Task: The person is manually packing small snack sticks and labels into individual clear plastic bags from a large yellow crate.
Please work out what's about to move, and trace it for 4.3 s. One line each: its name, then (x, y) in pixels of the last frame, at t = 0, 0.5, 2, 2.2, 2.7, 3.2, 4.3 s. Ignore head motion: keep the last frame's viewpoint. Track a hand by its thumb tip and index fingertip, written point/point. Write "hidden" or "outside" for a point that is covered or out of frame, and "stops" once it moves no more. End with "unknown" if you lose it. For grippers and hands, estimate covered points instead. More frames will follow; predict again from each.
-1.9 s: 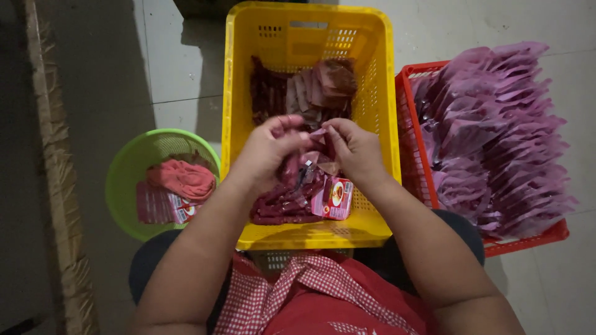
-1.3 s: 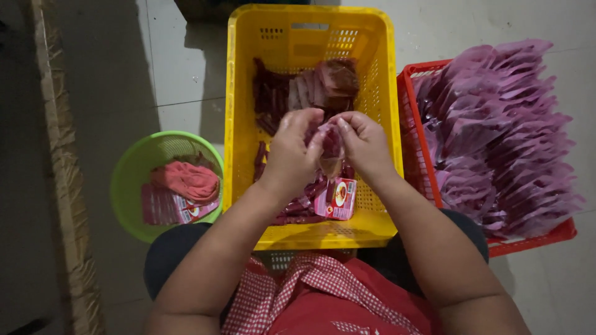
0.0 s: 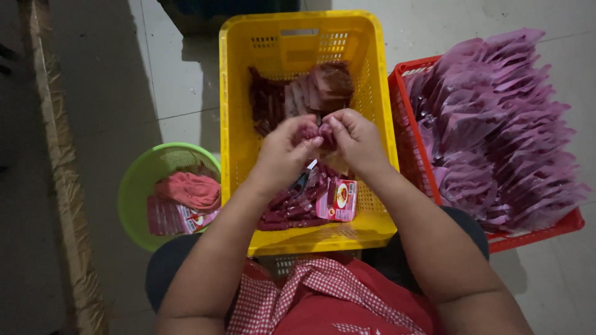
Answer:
pink printed plastic bag: (324, 144) (326, 144) (324, 137) (328, 134) stops
bunch of dark red snack sticks: (317, 135) (319, 144) (304, 140) (306, 139) (312, 137) (310, 138) (311, 143)
left hand: (323, 144)/(316, 131) (320, 141)/(320, 130) (290, 154)/(281, 143) (295, 157)/(298, 132) (304, 148)/(299, 126) (286, 134)/(283, 125) (290, 124)/(286, 134)
right hand: (333, 120)/(322, 121) (351, 104)/(353, 87) (325, 126)/(299, 112) (321, 140)/(303, 116) (315, 132)/(309, 118) (308, 146)/(301, 127) (333, 112)/(305, 116)

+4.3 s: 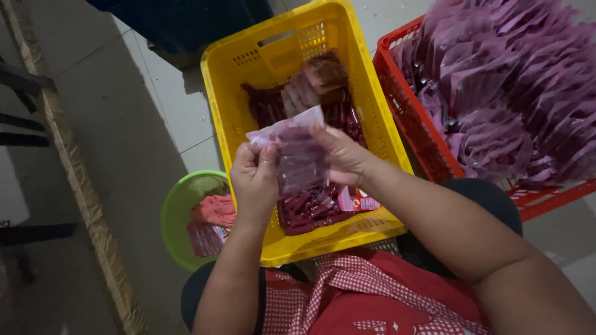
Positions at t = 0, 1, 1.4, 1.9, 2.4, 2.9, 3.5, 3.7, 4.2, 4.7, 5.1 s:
pink printed plastic bag: (296, 152) (278, 142) (316, 61) (325, 71) stops
bunch of dark red snack sticks: (298, 156) (313, 85) (317, 64) hidden hidden hidden hidden hidden hidden hidden hidden
pink printed plastic bag: (359, 199) (359, 199) (359, 199) (359, 199) (360, 191) (310, 96) (320, 65) (325, 71) (338, 103) (362, 92) (363, 95)
left hand: (270, 145)/(270, 155) (279, 137)/(273, 149) (305, 40)/(309, 48) (355, 166)/(354, 161) (355, 171)/(357, 170) (292, 106)/(282, 105) (293, 95)/(280, 79) (328, 91)/(322, 84) (337, 82)/(340, 82) (297, 163)/(279, 159) (298, 179)/(285, 165)
right hand: (312, 119)/(289, 129) (433, 11)/(419, 18) (425, 13)/(425, 7) (407, 25)/(404, 23) (399, 27)/(397, 21) (356, 78)/(363, 91) (346, 67)/(350, 74) (342, 74)/(340, 67) (337, 71)/(339, 66) (363, 61)/(369, 62) (364, 71)/(359, 72)

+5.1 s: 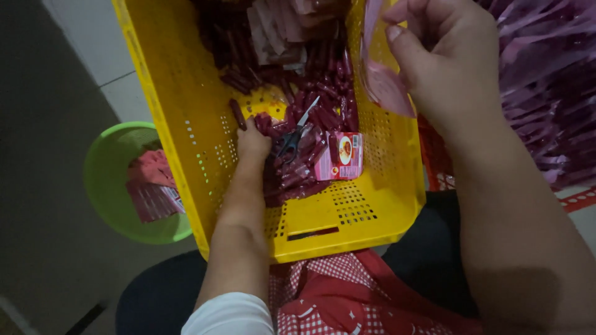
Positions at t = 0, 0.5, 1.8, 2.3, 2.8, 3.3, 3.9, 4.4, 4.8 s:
pink printed plastic bag: (384, 65) (375, 56) (396, 29) (420, 33) (374, 88) (297, 181) (271, 199) (279, 160) (260, 244)
bunch of dark red snack sticks: (264, 126) (274, 120) (279, 89) (286, 106) (280, 130) (267, 170) (265, 136) (276, 127) (267, 138)
left hand: (266, 138)/(249, 117) (277, 133)/(266, 110) (290, 99)/(270, 98) (292, 110)/(290, 105) (275, 146)/(304, 94) (274, 173)/(278, 149) (278, 155)/(268, 113) (279, 126)/(281, 105) (262, 140)/(274, 110)
right hand: (396, 25)/(388, 25) (379, 39)/(376, 31) (387, 39)/(380, 28) (390, 38)/(381, 24) (356, 56)/(329, 34) (289, 103)/(265, 85) (293, 92)/(273, 86) (278, 102)/(277, 105) (300, 84)/(291, 43)

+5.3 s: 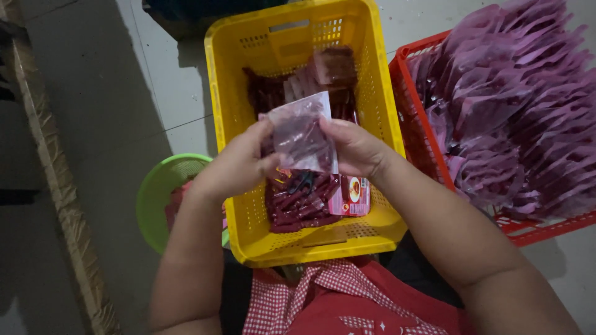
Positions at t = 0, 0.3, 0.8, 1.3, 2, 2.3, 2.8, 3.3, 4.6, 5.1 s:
pink printed plastic bag: (303, 133) (311, 130) (326, 130) (334, 125) (340, 109) (352, 108) (344, 111) (383, 102) (335, 108) (356, 50)
bunch of dark red snack sticks: (294, 137) (303, 129) (316, 122) (337, 119) (343, 109) (360, 108) (351, 114) (430, 107) (349, 111) (362, 47)
left hand: (289, 165)/(289, 138) (282, 137)/(282, 116) (273, 132)/(262, 112) (283, 135)/(280, 113) (301, 139)/(301, 133) (305, 149)/(293, 146) (303, 134)/(289, 118) (312, 130)/(292, 110) (287, 94)/(282, 106) (322, 51)/(320, 52)
right hand: (316, 118)/(295, 126) (315, 131)/(306, 119) (321, 116)/(295, 116) (315, 139)/(300, 113) (315, 133)/(309, 102) (324, 109)/(316, 91) (329, 110)/(317, 93) (350, 87)/(324, 82) (513, 8)/(468, 8) (456, 29)/(445, 21)

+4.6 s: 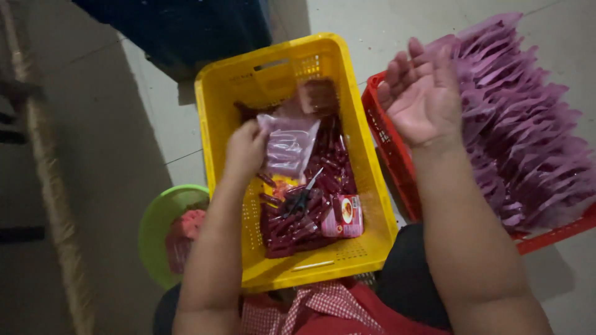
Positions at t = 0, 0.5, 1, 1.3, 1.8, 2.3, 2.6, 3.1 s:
pink printed plastic bag: (288, 145) (324, 85) (323, 94) (323, 94) (323, 94) hidden hidden hidden
bunch of dark red snack sticks: (288, 151) (326, 84) (327, 91) (327, 91) hidden hidden hidden hidden
pink printed plastic bag: (342, 216) (342, 216) (342, 216) (350, 216) (317, 132) (301, 105) (316, 119) (327, 109)
left hand: (267, 128)/(264, 138) (303, 84)/(303, 85) (337, 183)/(338, 183) (347, 210)/(349, 198) (299, 136)/(299, 130) (291, 126)/(284, 128) (280, 119)/(271, 107) (310, 111)/(306, 114)
right hand: (445, 47)/(412, 47) (408, 64)/(399, 56) (382, 73)/(378, 76) (376, 76)/(373, 76) (343, 106)/(347, 113) (316, 118)/(320, 118) (325, 111)/(335, 115) (351, 96)/(356, 100)

